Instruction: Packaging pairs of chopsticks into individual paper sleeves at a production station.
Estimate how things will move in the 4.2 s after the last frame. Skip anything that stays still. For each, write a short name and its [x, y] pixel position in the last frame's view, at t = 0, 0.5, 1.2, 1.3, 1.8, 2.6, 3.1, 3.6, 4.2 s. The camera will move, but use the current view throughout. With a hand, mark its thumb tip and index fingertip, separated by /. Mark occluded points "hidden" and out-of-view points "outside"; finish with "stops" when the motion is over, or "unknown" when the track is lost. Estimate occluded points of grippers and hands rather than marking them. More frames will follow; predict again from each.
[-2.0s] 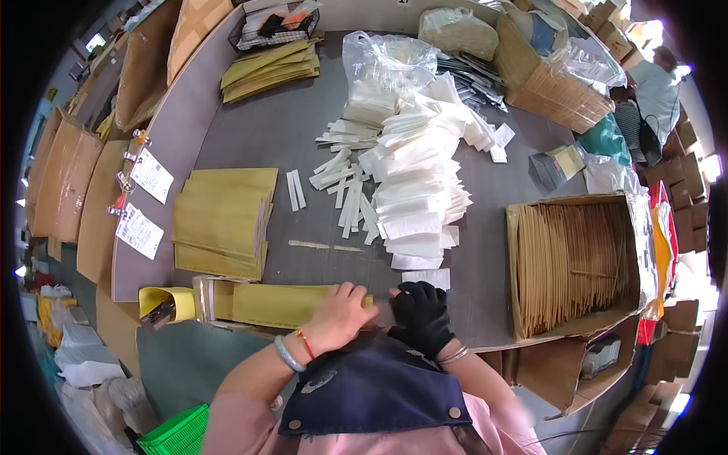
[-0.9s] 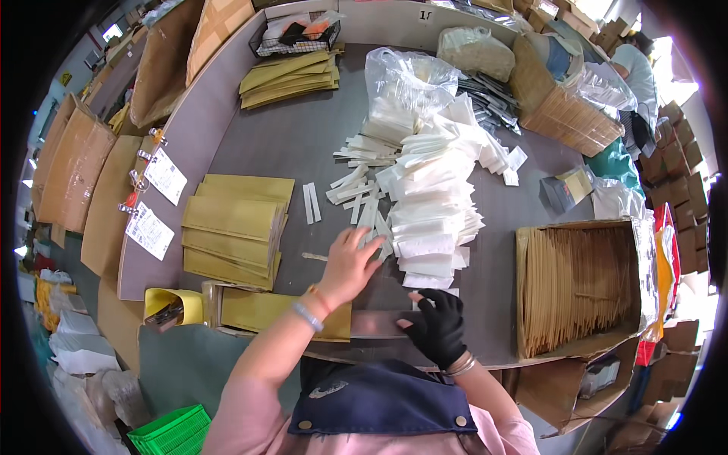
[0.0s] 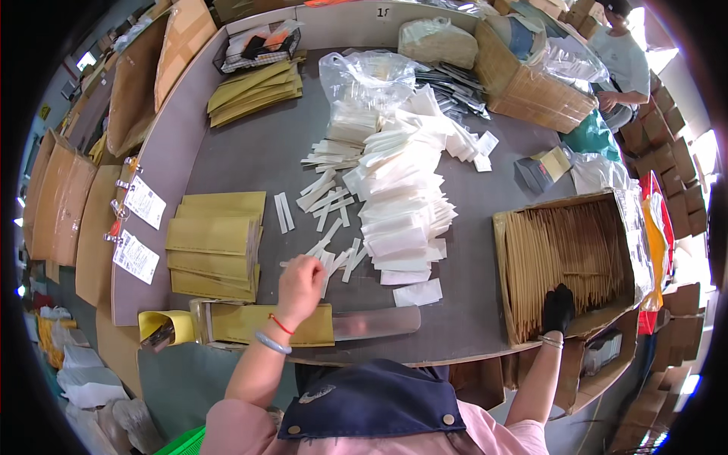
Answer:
clear plastic guide strip: [373, 324] [373, 324] [373, 324] [373, 324] [373, 324] [406, 307] [377, 328] [390, 326] [369, 322]
kraft paper sleeve: [271, 324] [271, 324] [271, 324] [271, 324] [277, 324] [220, 244] hidden hidden hidden
pair of wooden chopsticks: hidden [571, 259] [454, 280] [432, 292] [370, 322] hidden hidden hidden hidden
white folded napkin: hidden [396, 252] [396, 270] [379, 322] [374, 326] hidden hidden hidden hidden
left hand: [324, 274]/[319, 273] [374, 256]/[372, 252] [371, 290]/[368, 286] [358, 324]/[356, 319] [355, 349]/[352, 312] [277, 285]/[282, 263] [338, 328]/[302, 288] [336, 328]/[301, 287] [320, 278]/[315, 278]
right hand: [548, 291]/[555, 288] [561, 295]/[562, 293] [483, 299]/[482, 294] [466, 307]/[463, 299] [396, 328]/[392, 320] [421, 331]/[436, 303] [383, 347]/[388, 315] [401, 346]/[407, 312] [515, 291]/[526, 279]

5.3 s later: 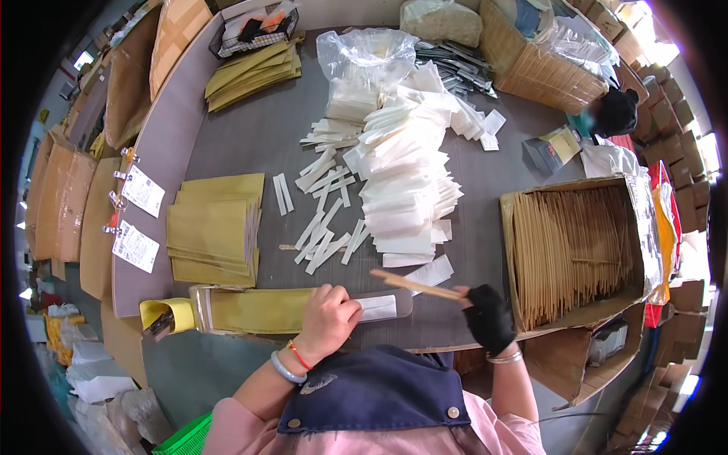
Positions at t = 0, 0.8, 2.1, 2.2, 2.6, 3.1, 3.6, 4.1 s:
clear plastic guide strip: [375, 306] [410, 303] [381, 309] [381, 309] [381, 309] [381, 309] [381, 309] [412, 303]
kraft paper sleeve: [271, 311] [294, 309] hidden hidden hidden hidden hidden hidden
kraft paper sleeve: hidden hidden [271, 309] [271, 309] [271, 309] [271, 309] [272, 309] [296, 307]
pair of wooden chopsticks: hidden hidden hidden hidden hidden [572, 241] [399, 312] hidden
white folded napkin: hidden [407, 260] [407, 260] [407, 260] [408, 260] [375, 310] [372, 310] hidden
left hand: [358, 316]/[355, 315] [359, 325]/[363, 290] [354, 257]/[345, 251] [345, 255]/[339, 254] [387, 271]/[386, 267] [353, 316]/[353, 315] [338, 336]/[336, 298] [361, 329]/[365, 291]
right hand: [464, 301]/[459, 292] [367, 327]/[374, 304] [438, 294]/[450, 274] [486, 285]/[497, 268] [553, 281]/[561, 275] [572, 283]/[574, 277] [439, 314]/[432, 303] [360, 333]/[364, 300]

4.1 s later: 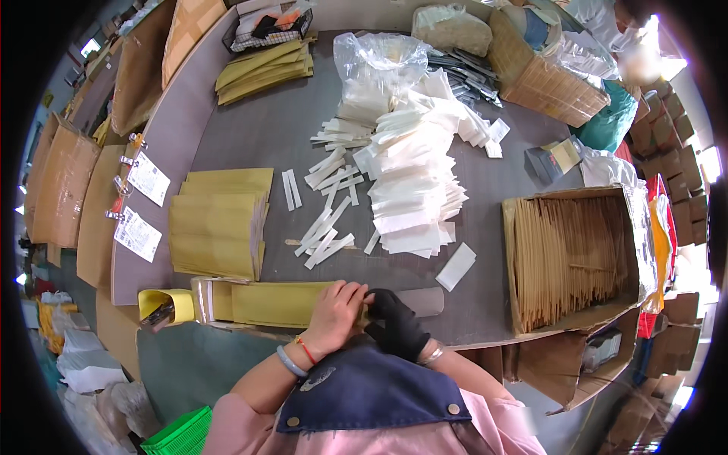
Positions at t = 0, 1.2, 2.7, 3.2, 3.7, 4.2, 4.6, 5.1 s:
clear plastic guide strip: [414, 301] [356, 304] hidden [403, 298] stops
kraft paper sleeve: [298, 304] [232, 163] stops
kraft paper sleeve: hidden [273, 304] [273, 304] [273, 304] [292, 305] [293, 306] [287, 303] [273, 306]
pair of wooden chopsticks: hidden hidden hidden [422, 280] [396, 299] [399, 299] [418, 297] [402, 296]
white folded napkin: [456, 266] [456, 266] [448, 267] [383, 303] stops
left hand: [362, 327]/[368, 290] [333, 289]/[315, 260] [426, 276]/[422, 268] [356, 317]/[356, 295] [357, 330]/[356, 289] [357, 329]/[368, 297] [353, 327]/[365, 297] [339, 330]/[352, 301]
right hand: [361, 331]/[366, 298] [366, 316]/[368, 285] [537, 288]/[543, 284] [464, 299]/[463, 289] [434, 299]/[432, 290] [431, 301]/[443, 294] [491, 280]/[490, 279] [434, 318]/[431, 307]

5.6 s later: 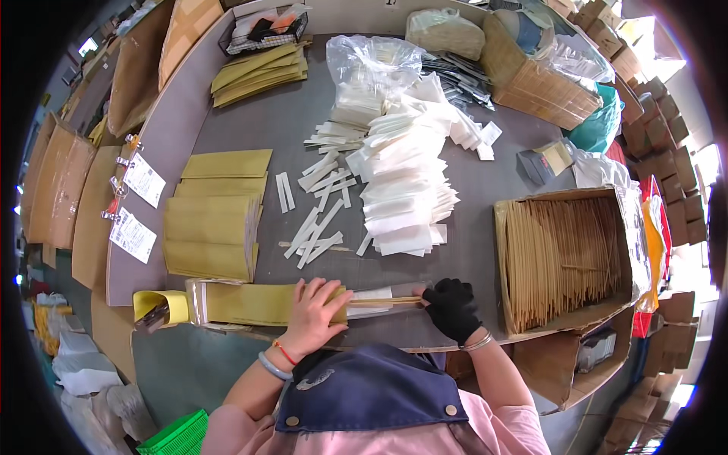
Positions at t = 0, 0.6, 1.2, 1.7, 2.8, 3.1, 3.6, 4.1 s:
kraft paper sleeve: [276, 304] [291, 304] [232, 162] stops
pair of wooden chopsticks: hidden hidden hidden hidden [555, 250] [571, 242] [468, 257] [405, 275]
white folded napkin: hidden hidden hidden hidden [394, 230] [396, 227] [365, 244] [377, 290]
left hand: [343, 329]/[349, 295] [351, 324]/[364, 292] [239, 192]/[240, 186] [333, 308]/[299, 270] [371, 238]/[367, 235] [371, 236]/[366, 233] [348, 263]/[344, 263] [359, 301]/[356, 299]
right hand: [427, 302]/[418, 293] [369, 321]/[376, 293] [409, 313]/[426, 280] [398, 326]/[408, 292] [551, 283]/[555, 282] [546, 278]/[544, 278] [468, 279]/[465, 275] [445, 293]/[440, 278]

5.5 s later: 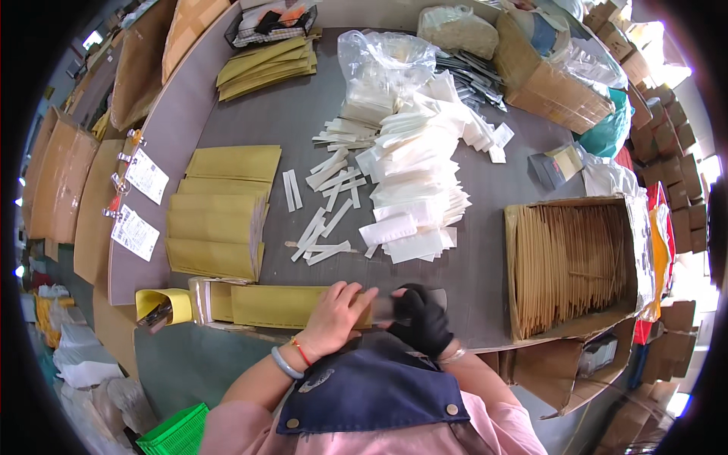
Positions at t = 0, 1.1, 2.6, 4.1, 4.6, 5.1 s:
clear plastic guide strip: [398, 306] [364, 309] [385, 308] [370, 308] [386, 306] [386, 306]
kraft paper sleeve: hidden [273, 304] [276, 304] [239, 156] stops
white wrapped toothpick: [328, 248] [328, 248] [328, 248] [328, 248] [351, 246] hidden
left hand: [361, 329]/[375, 298] [334, 282]/[320, 261] [346, 328]/[343, 296] [340, 307]/[308, 266] [343, 254]/[338, 252] [400, 265]/[394, 257]
right hand: [386, 325]/[394, 292] [377, 320]/[382, 289] [432, 313]/[426, 303] [368, 329]/[375, 295] [537, 288]/[546, 282] [550, 292]/[558, 289]

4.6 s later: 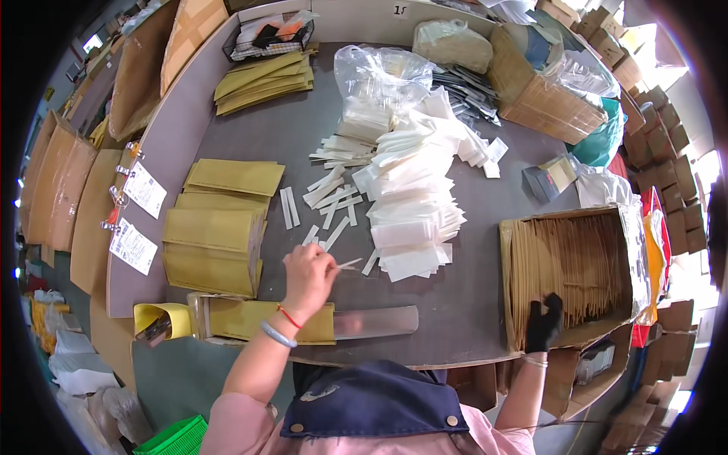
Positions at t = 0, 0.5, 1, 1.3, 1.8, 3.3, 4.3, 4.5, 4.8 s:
clear plastic guide strip: [373, 323] [373, 323] [373, 323] [373, 323] [410, 315] [374, 321] stops
kraft paper sleeve: [271, 320] [271, 320] [271, 320] [278, 323] [297, 322] [212, 201] stops
pair of wooden chopsticks: hidden hidden [405, 318] [381, 321] hidden hidden hidden hidden hidden
pair of wooden chopsticks: hidden hidden hidden hidden hidden hidden [556, 256] [567, 255] [545, 282]
white folded napkin: [411, 265] [410, 265] [379, 324] [364, 323] hidden hidden hidden hidden hidden
white folded napkin: hidden hidden hidden hidden hidden [400, 265] [399, 263] [397, 262] [373, 321]
left hand: [338, 272]/[333, 270] [395, 282]/[388, 274] [348, 339]/[347, 307] [352, 348]/[351, 308] [362, 340]/[368, 301] [335, 260]/[333, 254] [379, 248]/[377, 245] [374, 251]/[372, 249] [356, 322]/[353, 320]
right hand: [530, 299]/[539, 292] [543, 302]/[552, 298] [456, 322]/[451, 311] [416, 324]/[412, 313] [373, 328]/[378, 313] [485, 295]/[498, 280] [555, 301]/[556, 300] [558, 303]/[559, 302] [495, 305]/[494, 302]

